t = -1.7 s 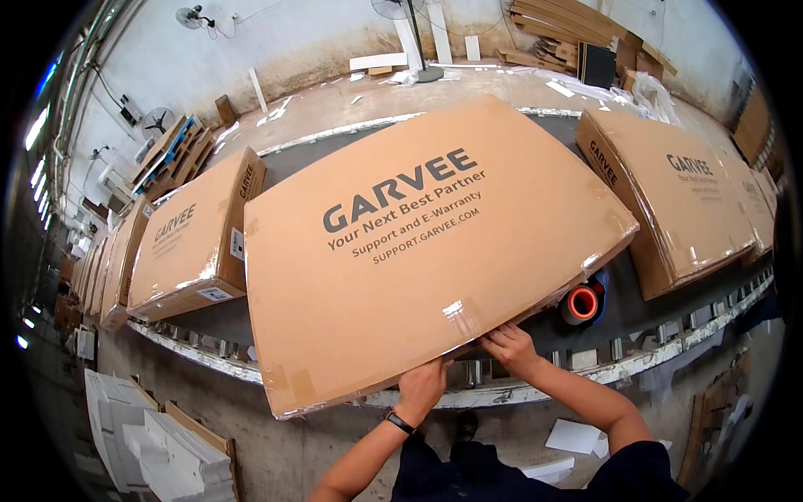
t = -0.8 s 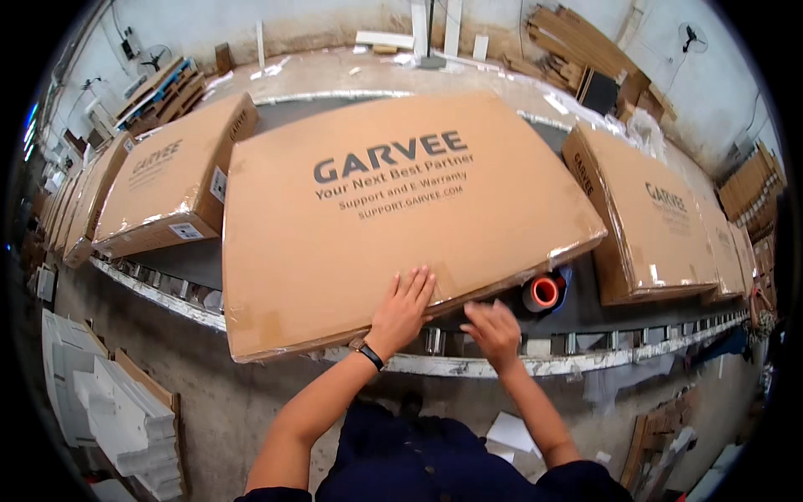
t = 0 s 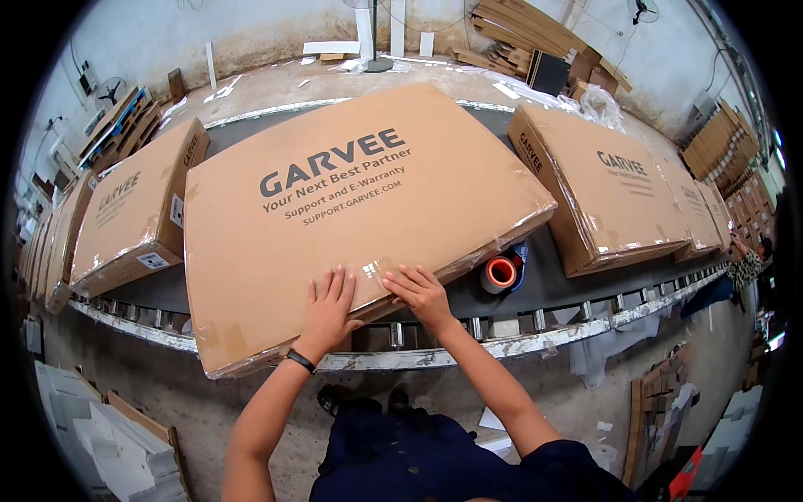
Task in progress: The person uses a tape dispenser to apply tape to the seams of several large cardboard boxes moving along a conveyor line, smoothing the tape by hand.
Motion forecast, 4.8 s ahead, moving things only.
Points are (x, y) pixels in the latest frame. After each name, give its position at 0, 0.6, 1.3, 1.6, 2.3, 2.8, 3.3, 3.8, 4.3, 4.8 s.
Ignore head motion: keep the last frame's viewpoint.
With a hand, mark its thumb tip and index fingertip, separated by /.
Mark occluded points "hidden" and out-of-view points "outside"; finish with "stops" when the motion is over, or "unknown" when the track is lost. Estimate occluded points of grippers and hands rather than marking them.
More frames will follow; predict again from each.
orange and blue tape dispenser: (503, 271) (500, 288) (552, 295) (390, 284) (450, 347) (432, 388) (414, 420) (384, 430) (393, 432) (604, 309)
large GARVEE cardboard box: (351, 226) (348, 227) (344, 228) (337, 230) (334, 231) stops
right hand: (394, 299)/(385, 280) (512, 296)/(505, 290) (563, 332)/(551, 300) (390, 311)/(395, 274) (489, 349)/(452, 339) (470, 387)/(429, 378) (453, 421)/(408, 416) (420, 447)/(383, 436) (421, 445)/(386, 438) (578, 365)/(592, 316)

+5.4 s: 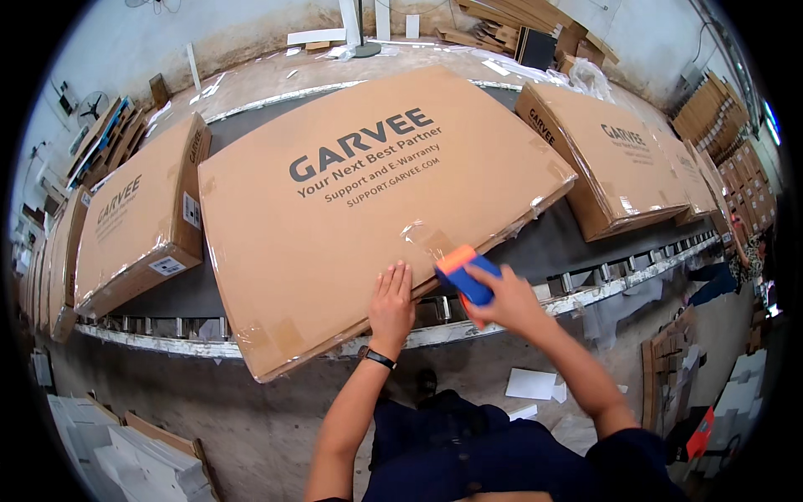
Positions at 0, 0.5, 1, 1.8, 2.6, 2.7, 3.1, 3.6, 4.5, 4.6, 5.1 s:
orange and blue tape dispenser: (465, 277) (438, 297) (497, 345) (262, 328) (324, 361) (323, 367) (439, 404) (615, 147) (528, 184) (530, 183) (547, 231)
large GARVEE cardboard box: (370, 213) (385, 207) (378, 198) (344, 217) (349, 210) (350, 211) (371, 200) (395, 186) (406, 187) stops
left hand: (415, 298)/(409, 266) (423, 296)/(414, 262) (476, 254)/(447, 211) (309, 365)/(254, 343) (301, 371)/(278, 332) (312, 362)/(286, 318) (424, 308)/(412, 253) (501, 243)/(492, 199) (497, 240)/(500, 215) (500, 236)/(500, 206) (500, 238)/(505, 205)
right hand: (472, 311)/(474, 276) (440, 310)/(452, 289) (502, 343)/(501, 323) (273, 350)/(279, 301) (316, 386)/(331, 364) (314, 384)/(330, 367) (455, 404)/(453, 377) (636, 174)/(628, 146) (533, 202)/(528, 180) (535, 202)/(529, 180) (547, 252)/(546, 230)

